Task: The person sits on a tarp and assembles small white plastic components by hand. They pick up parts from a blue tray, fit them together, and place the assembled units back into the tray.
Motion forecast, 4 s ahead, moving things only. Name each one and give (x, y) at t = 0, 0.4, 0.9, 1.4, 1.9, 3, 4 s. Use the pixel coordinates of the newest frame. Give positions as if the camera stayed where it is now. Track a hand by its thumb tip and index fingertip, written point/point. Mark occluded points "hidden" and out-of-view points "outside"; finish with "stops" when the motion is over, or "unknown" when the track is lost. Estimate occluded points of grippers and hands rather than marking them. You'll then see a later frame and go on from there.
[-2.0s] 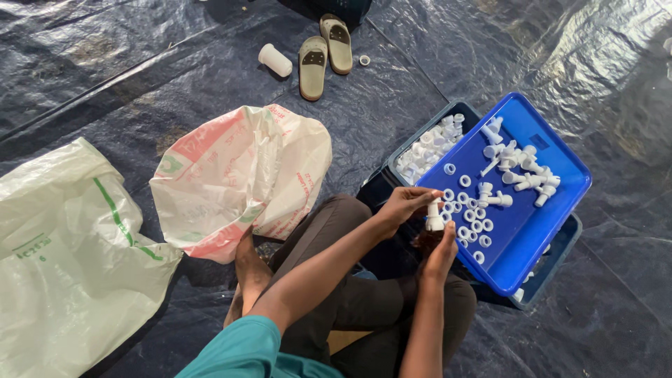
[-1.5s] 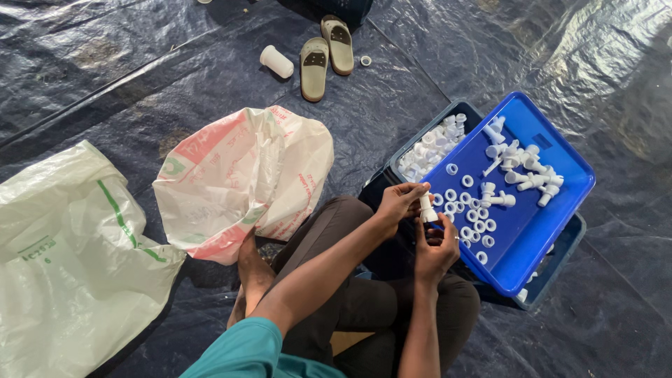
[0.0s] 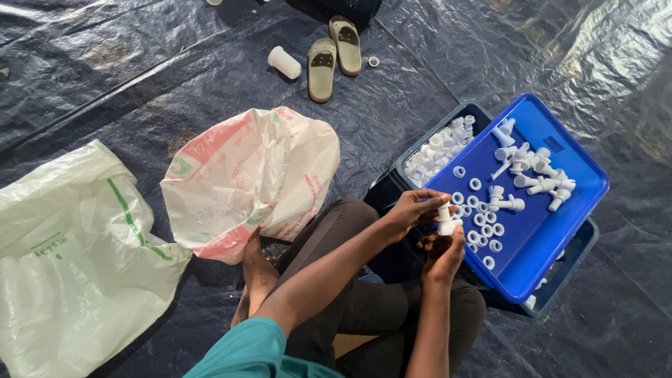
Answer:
left hand: (442, 199)/(449, 199) (443, 199)/(450, 200) (444, 199)/(451, 201) (445, 200)/(452, 202) (446, 199)/(452, 199) (448, 206)/(457, 209) (414, 190)/(424, 196)
right hand: (461, 229)/(440, 225) (462, 229)/(441, 225) (462, 230)/(441, 223) (463, 230)/(442, 223) (462, 230)/(442, 227) (466, 233)/(449, 253) (462, 210)/(469, 197)

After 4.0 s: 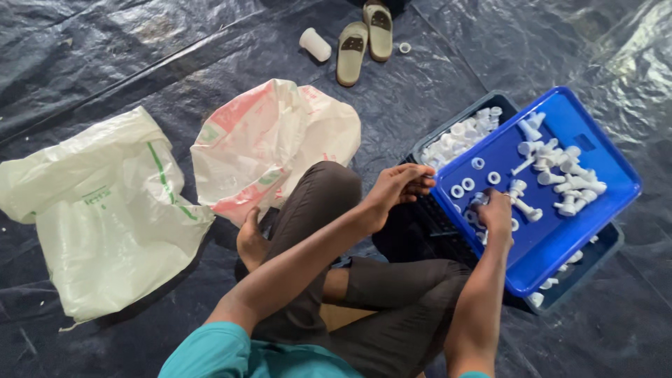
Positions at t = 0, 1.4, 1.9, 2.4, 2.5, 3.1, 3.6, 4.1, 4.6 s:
white plastic tap body: (522, 203) (522, 203) (522, 203) (522, 203) (522, 203) (522, 203) (522, 203) (522, 203) (528, 186)
white plastic ring nut: hidden (535, 207) (524, 198) (519, 200) (518, 199) (532, 221) (543, 239) (543, 232) (518, 191)
right hand: (475, 200)/(485, 188) (533, 205)/(529, 208) (522, 197)/(519, 200) (521, 199)/(515, 202) (521, 199)/(513, 201) (523, 208)/(516, 206) (544, 242)/(536, 239) (546, 234)/(541, 231) (519, 189)/(518, 190)

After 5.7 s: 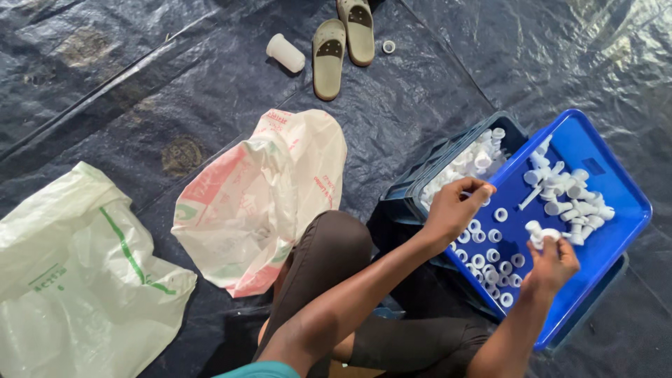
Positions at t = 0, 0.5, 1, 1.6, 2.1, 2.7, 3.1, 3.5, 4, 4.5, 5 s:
white plastic tap body: (542, 232) (471, 202) (465, 219) (455, 209) (442, 211) (446, 214) (456, 224) (455, 228) (447, 207) (450, 218) (460, 213)
white plastic ring nut: (538, 242) (517, 234) (488, 223) (480, 209) (459, 210) (463, 213) (467, 225) (467, 230) (468, 209) (469, 223) (481, 224)
left hand: (488, 189)/(490, 191) (464, 218)/(478, 186) (473, 238)/(476, 207) (471, 226)/(470, 203) (457, 220)/(447, 210) (465, 231)/(459, 210) (462, 237)/(466, 223) (462, 240)/(470, 228) (463, 222)/(462, 204) (473, 237)/(472, 213) (461, 217)/(458, 205)
right hand: (551, 237)/(551, 231) (489, 209)/(486, 189) (495, 220)/(500, 217) (480, 215)/(482, 200) (461, 218)/(460, 203) (469, 216)/(461, 205) (479, 215)/(461, 226) (477, 213)/(455, 232) (472, 220)/(467, 207) (485, 219)/(463, 227) (497, 222)/(473, 232)

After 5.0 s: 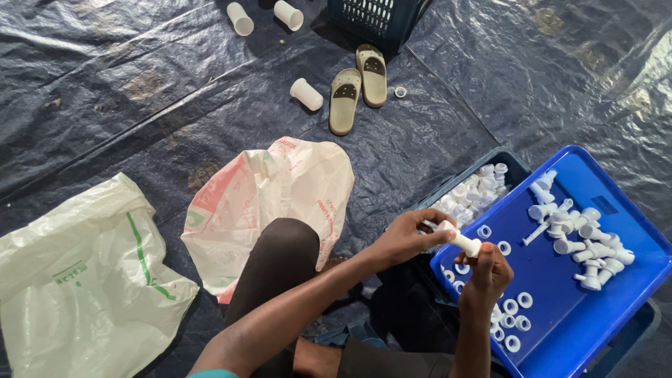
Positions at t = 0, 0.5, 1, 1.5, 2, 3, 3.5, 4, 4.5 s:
white plastic ring nut: (474, 248) (474, 246) (478, 247) (475, 249) (477, 248) (477, 247) (474, 249) (468, 249) (460, 243)
left hand: (451, 237)/(451, 227) (458, 244)/(456, 208) (452, 257)/(462, 221) (446, 245)/(459, 223) (452, 229)/(445, 231) (447, 251)/(458, 218) (448, 235)/(448, 231) (450, 256)/(463, 222) (438, 251)/(463, 231)
right hand: (489, 245)/(467, 256) (489, 243)/(466, 251) (496, 244)/(472, 253) (493, 242)/(469, 252) (494, 245)/(469, 254) (493, 244)/(470, 252) (488, 246)/(464, 256) (484, 246)/(461, 251) (477, 240)/(452, 247)

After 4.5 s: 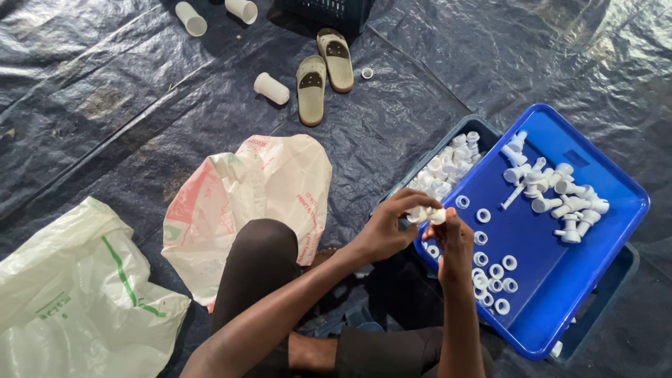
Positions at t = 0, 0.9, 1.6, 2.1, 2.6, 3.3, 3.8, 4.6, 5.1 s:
white plastic tap body: (423, 214) (435, 212) (441, 220) (433, 217) (437, 212) (444, 216) (434, 219) (427, 218) (430, 222)
white plastic ring nut: (438, 216) (449, 219) (457, 222) (451, 225) (456, 224) (461, 230) (452, 227) (441, 226) (444, 223)
left hand: (416, 227)/(437, 204) (435, 227)/(438, 196) (435, 236)/(451, 209) (425, 208)/(430, 207) (434, 226)/(436, 192) (435, 222)/(435, 196) (427, 230)/(431, 206) (427, 229)/(430, 210) (429, 234)/(444, 217)
right hand: (454, 210)/(431, 221) (467, 214)/(442, 224) (477, 212)/(452, 223) (462, 220)/(448, 225) (471, 219)/(453, 234) (478, 231)/(455, 234) (468, 219)/(448, 232) (458, 218)/(436, 230) (462, 213)/(438, 226)

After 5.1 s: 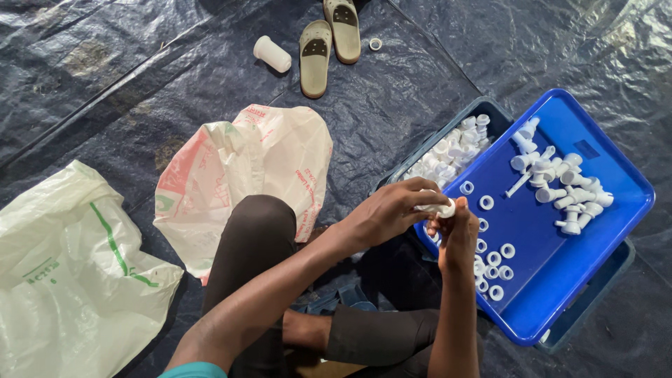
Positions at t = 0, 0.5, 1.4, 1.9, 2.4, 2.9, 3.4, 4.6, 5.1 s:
white plastic tap body: (524, 144) (524, 144) (524, 144) (524, 144) (527, 143) (445, 188) (421, 187) (430, 202) (441, 214)
white plastic ring nut: hidden hidden (458, 231) (537, 201) (510, 200) (482, 199) (451, 198) (452, 202) (457, 214)
left hand: (432, 219)/(450, 203) (421, 228)/(441, 222) (433, 200)/(432, 169) (443, 194)/(447, 178) (454, 194)/(457, 185) (464, 200)/(457, 175) (438, 194)/(435, 180) (450, 213)/(446, 192) (452, 232)/(463, 201)
right hand: (467, 199)/(440, 211) (458, 200)/(431, 214) (446, 233)/(456, 219) (532, 196)/(536, 191) (532, 168)/(538, 157) (462, 206)/(460, 204) (446, 197)/(455, 177) (465, 207)/(453, 197) (474, 211)/(459, 211)

